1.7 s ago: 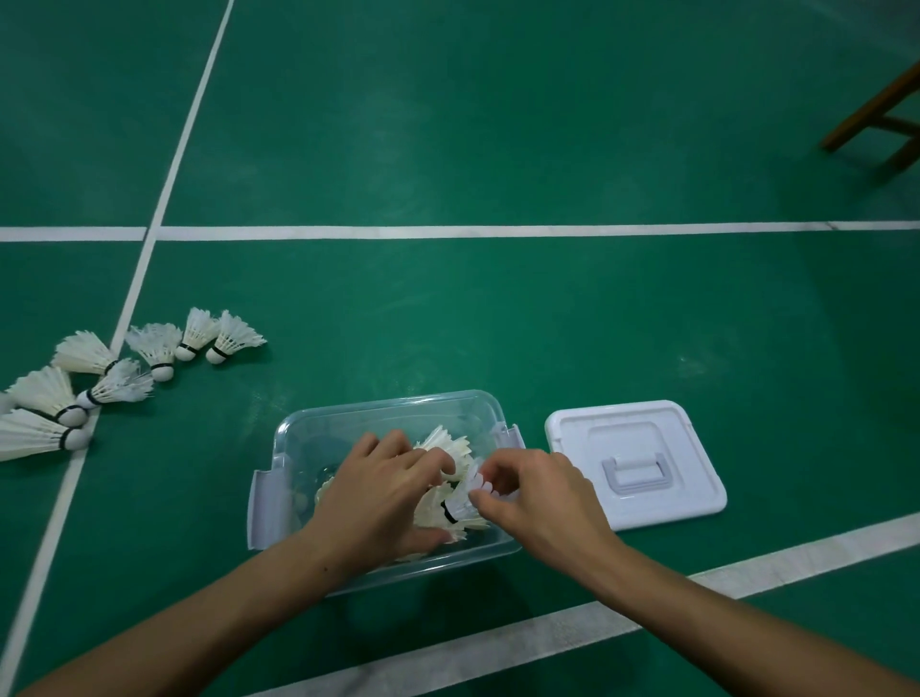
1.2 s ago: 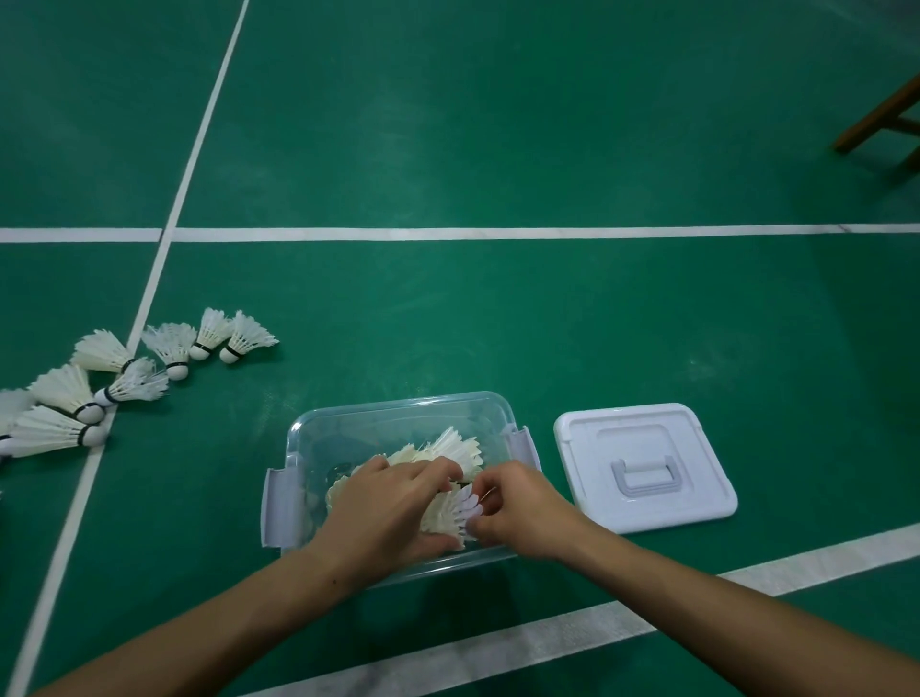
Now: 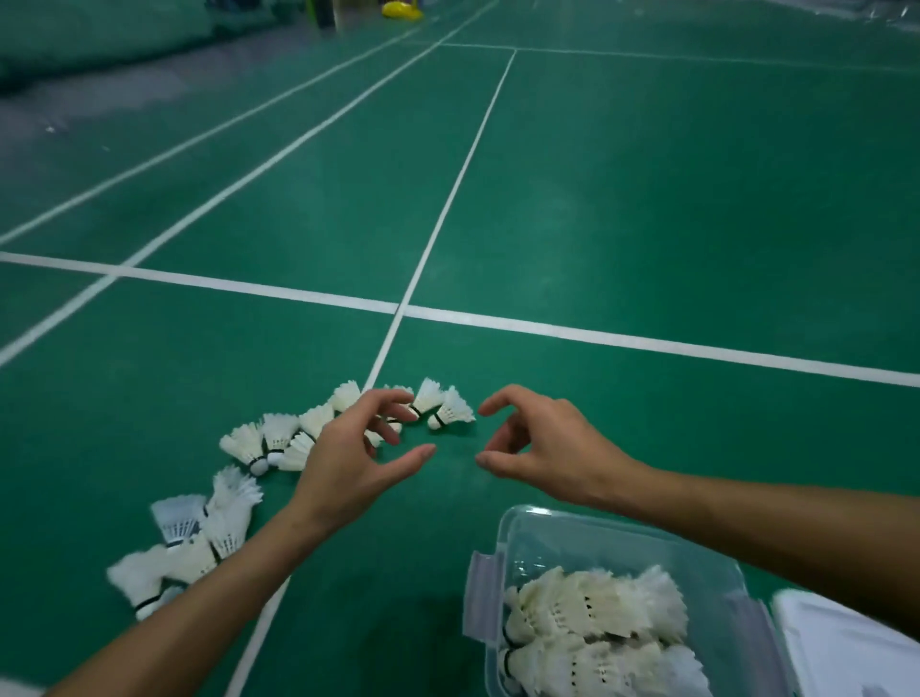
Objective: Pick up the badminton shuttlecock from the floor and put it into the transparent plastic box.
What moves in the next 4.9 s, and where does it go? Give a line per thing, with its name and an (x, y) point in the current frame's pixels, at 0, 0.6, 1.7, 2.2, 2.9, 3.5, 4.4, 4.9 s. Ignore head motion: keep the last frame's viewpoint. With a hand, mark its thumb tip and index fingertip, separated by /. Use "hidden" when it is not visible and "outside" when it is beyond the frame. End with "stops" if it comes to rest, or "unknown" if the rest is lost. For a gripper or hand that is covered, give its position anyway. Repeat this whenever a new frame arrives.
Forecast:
white feather shuttlecock: (451, 410) (451, 410) (554, 445) (580, 559) (537, 573) (578, 571) stops
white feather shuttlecock: (425, 398) (425, 398) (494, 405) (549, 444) (525, 478) (572, 525) (551, 560) hidden
white feather shuttlecock: (398, 407) (398, 407) (463, 430) (509, 488) (483, 524) (538, 548) (522, 529) (569, 546)
left hand: (432, 453)/(413, 404) (413, 413)/(409, 369) (490, 409)/(476, 407) (547, 460)/(523, 452) (522, 503)/(505, 493) (599, 534)/(580, 517) (565, 517)/(557, 481) (607, 562)/(603, 461)
right hand: (477, 459)/(483, 417) (451, 404)/(467, 378) (572, 451)/(570, 409) (595, 565)/(597, 527) (523, 577)/(546, 542) (587, 545)/(590, 504) (564, 567)/(560, 559) (607, 554)/(606, 488)

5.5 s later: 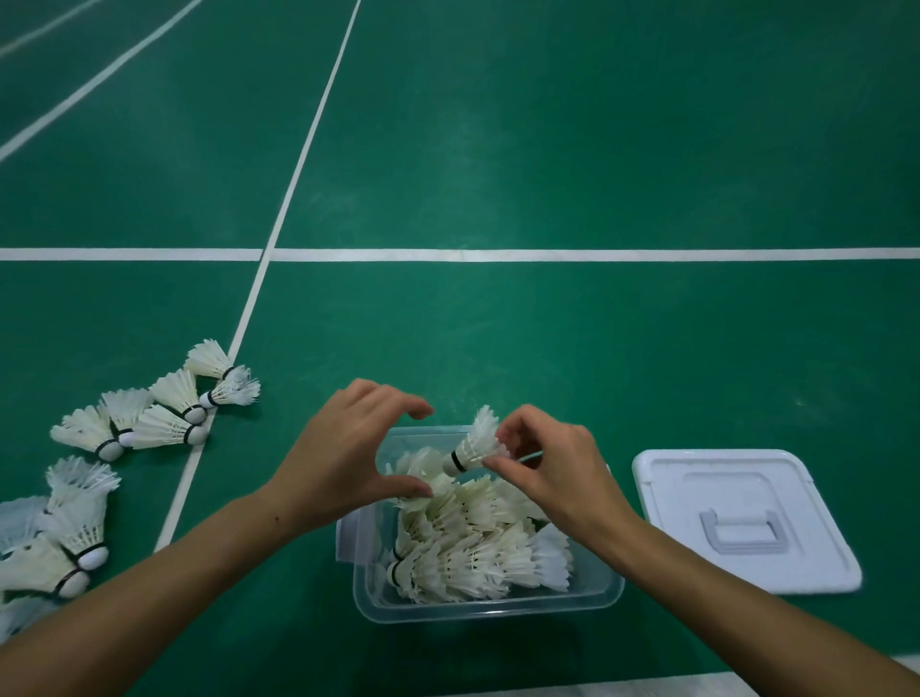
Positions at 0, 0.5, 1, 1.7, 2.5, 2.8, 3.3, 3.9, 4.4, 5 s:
white feather shuttlecock: (476, 443) (449, 463) (449, 464) hidden hidden hidden hidden hidden hidden hidden
white feather shuttlecock: (233, 389) (233, 389) (233, 389) (233, 389) (230, 389) (244, 383) (378, 363) (499, 456) (452, 471) hidden
cream feather shuttlecock: (178, 394) (178, 394) (178, 394) (178, 394) (184, 392) (189, 393) (319, 331) (427, 444) (428, 443) (454, 446)
long white feather shuttlecock: (167, 428) (167, 428) (167, 428) (167, 428) (179, 433) (179, 442) (266, 417) (375, 515) (370, 521) (387, 501)
left hand: (436, 497)/(427, 418) (431, 498)/(434, 445) (429, 450)/(410, 397) (152, 393)/(115, 354) (194, 404)/(164, 375) (195, 397)/(180, 399) (323, 352)/(308, 346) (436, 455)/(428, 434) (434, 464)/(425, 453) (469, 452)/(469, 437)
right hand: (484, 461)/(503, 446) (459, 485)/(461, 471) (462, 471)/(470, 441) (194, 375)/(203, 342) (239, 394)/(239, 365) (253, 385)/(250, 353) (397, 367)/(390, 317) (516, 465)/(515, 424) (461, 486)/(461, 438) (477, 455)/(469, 416)

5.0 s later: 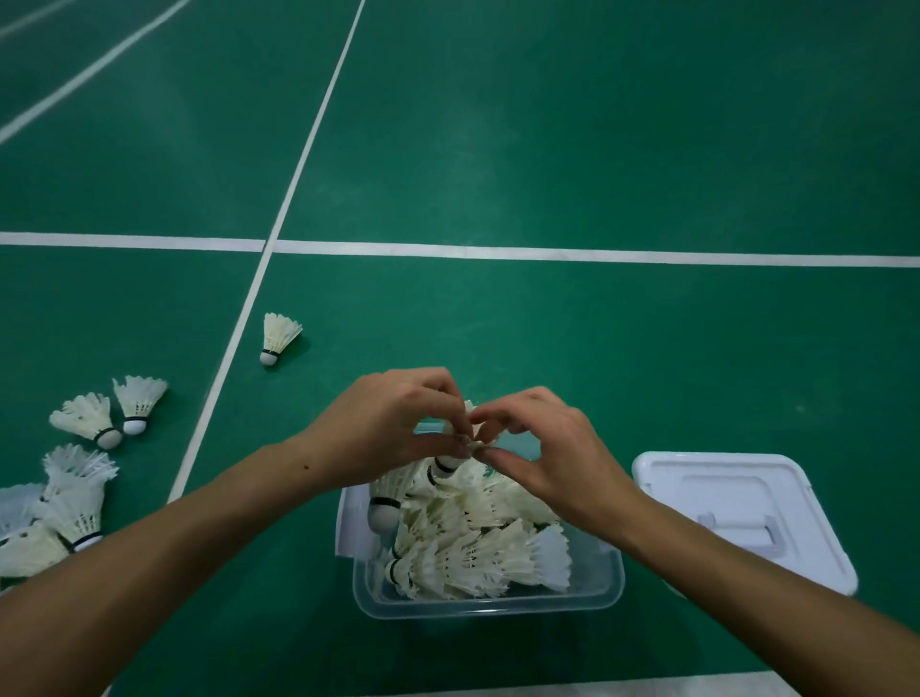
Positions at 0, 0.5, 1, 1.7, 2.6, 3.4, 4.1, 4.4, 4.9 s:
cream feather shuttlecock: (456, 444) (495, 446) (474, 461) hidden hidden hidden hidden hidden hidden
long white feather shuttlecock: (388, 497) (389, 523) (396, 520) (446, 496) (508, 460) (496, 472) hidden hidden hidden
cream feather shuttlecock: (277, 338) (277, 338) (277, 338) (277, 338) (277, 338) (277, 338) (277, 338) (277, 338) (264, 361)
white feather shuttlecock: (138, 402) (138, 402) (138, 402) (138, 402) (138, 402) (138, 402) (138, 402) (138, 402) (166, 389)
cream feather shuttlecock: (88, 420) (88, 420) (88, 420) (88, 420) (88, 420) (88, 420) (88, 420) (88, 420) (140, 422)
left hand: (471, 450)/(471, 435) (454, 462)/(460, 444) (462, 470)/(468, 436) (504, 474)/(495, 395) (487, 481)/(479, 448) (374, 384)/(351, 329) (91, 419)/(52, 379) (134, 412)/(93, 364) (173, 396)/(147, 399)
right hand: (479, 454)/(472, 414) (510, 457)/(515, 444) (485, 479)/(487, 459) (478, 484)/(483, 457) (504, 470)/(520, 459) (422, 415)/(439, 362) (140, 391)/(164, 346) (231, 359)/(247, 319) (277, 365)/(264, 327)

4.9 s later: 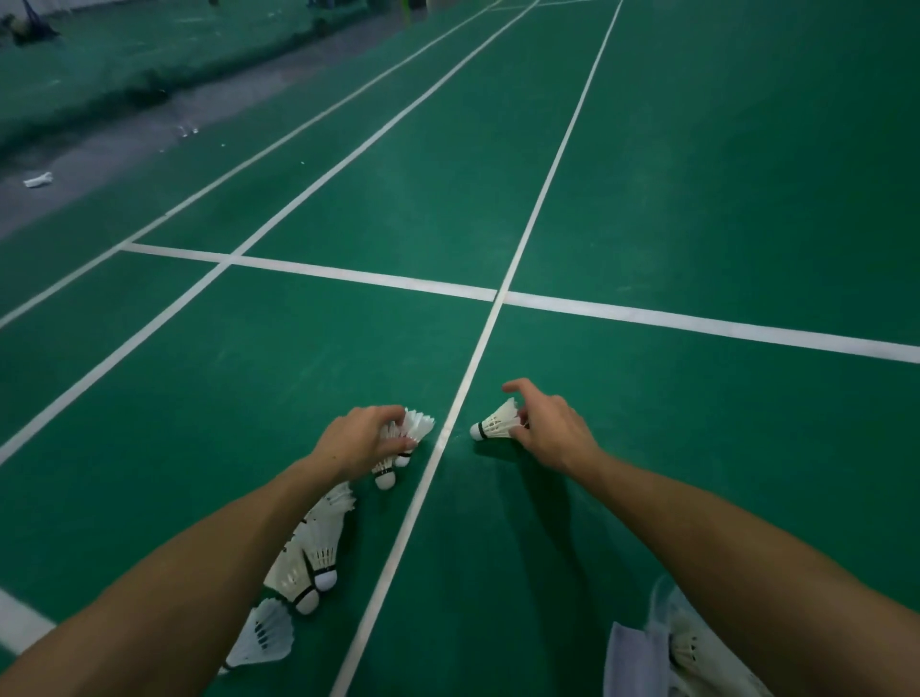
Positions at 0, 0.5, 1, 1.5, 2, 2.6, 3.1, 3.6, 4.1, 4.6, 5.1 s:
cream feather shuttlecock: (499, 421) (736, 527) outside outside outside outside outside hidden hidden hidden hidden
white feather shuttlecock: (413, 433) (642, 462) (796, 591) (745, 636) outside outside outside hidden hidden hidden hidden
cream feather shuttlecock: (385, 460) (586, 524) (721, 674) outside outside outside outside outside outside outside outside
left hand: (417, 442)/(398, 440) (646, 494)/(614, 486) (797, 650)/(763, 631) outside/(709, 669) outside outside/(828, 634) outside/(830, 679) outside outside outside outside
right hand: (514, 430)/(507, 386) (773, 559)/(756, 464) outside outside/(739, 665) outside/(903, 653) outside outside outside outside outside outside

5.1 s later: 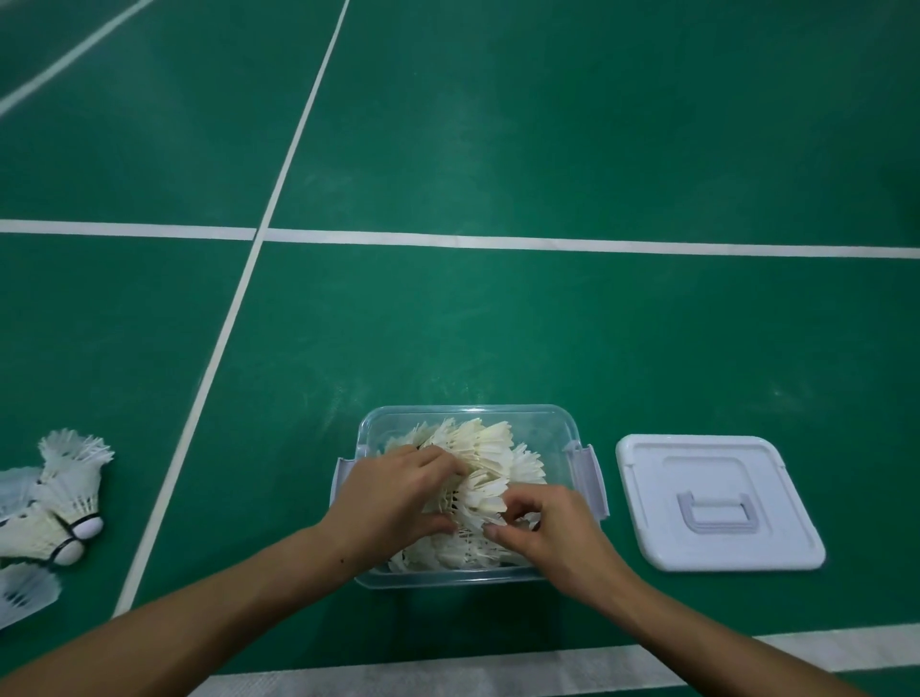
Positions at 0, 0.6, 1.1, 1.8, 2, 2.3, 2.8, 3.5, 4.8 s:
white feather shuttlecock: (72, 502) (72, 502) (72, 502) (72, 502) (79, 508) (113, 483) (315, 390) (567, 466) hidden
cream feather shuttlecock: (39, 537) (39, 537) (39, 537) (39, 537) (34, 537) (28, 510) (222, 396) (436, 521) (479, 486)
white feather shuttlecock: outside outside outside outside outside outside (112, 469) (372, 522) (403, 503)
left hand: (457, 537)/(463, 475) (378, 455)/(354, 371) (11, 462)/outside (27, 549)/outside (28, 546)/(12, 532) (19, 523)/outside (225, 409)/(205, 344) (490, 499)/(504, 441) (504, 511)/(523, 406)
right hand: (483, 528)/(507, 534) (442, 451)/(458, 415) (80, 429)/(109, 391) (48, 511)/(32, 475) (85, 495)/(64, 471) (125, 476)/(122, 467) (325, 400)/(332, 372) (578, 485)/(591, 463) (504, 484)/(503, 462)

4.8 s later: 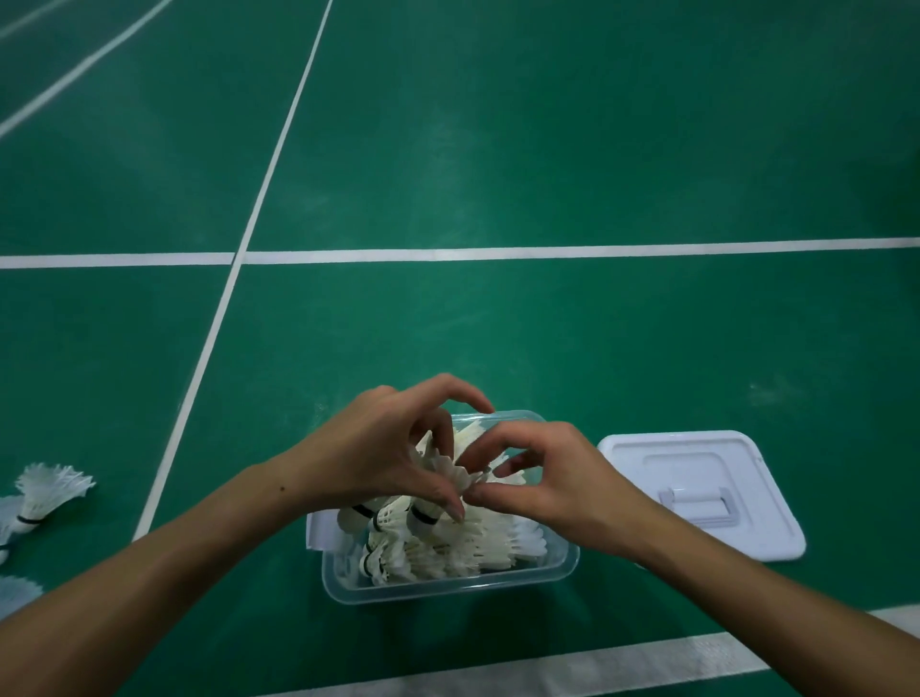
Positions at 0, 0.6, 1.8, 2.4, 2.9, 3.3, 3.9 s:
cream feather shuttlecock: (438, 493) (564, 463) (507, 483) hidden hidden hidden hidden
white feather shuttlecock: (361, 513) (393, 549) hidden (512, 441) (501, 433) (486, 448) (464, 471)
left hand: (467, 516)/(483, 412) (506, 545)/(503, 454) (513, 545)/(495, 433) (500, 470)/(472, 399) (477, 464)/(467, 428) (483, 466)/(467, 418) (267, 400)/(234, 353)
right hand: (468, 490)/(467, 468) (584, 478)/(595, 476) (502, 500)/(506, 454) (509, 460)/(520, 450) (493, 441)/(509, 433) (482, 460)/(495, 436) (319, 409)/(337, 353)

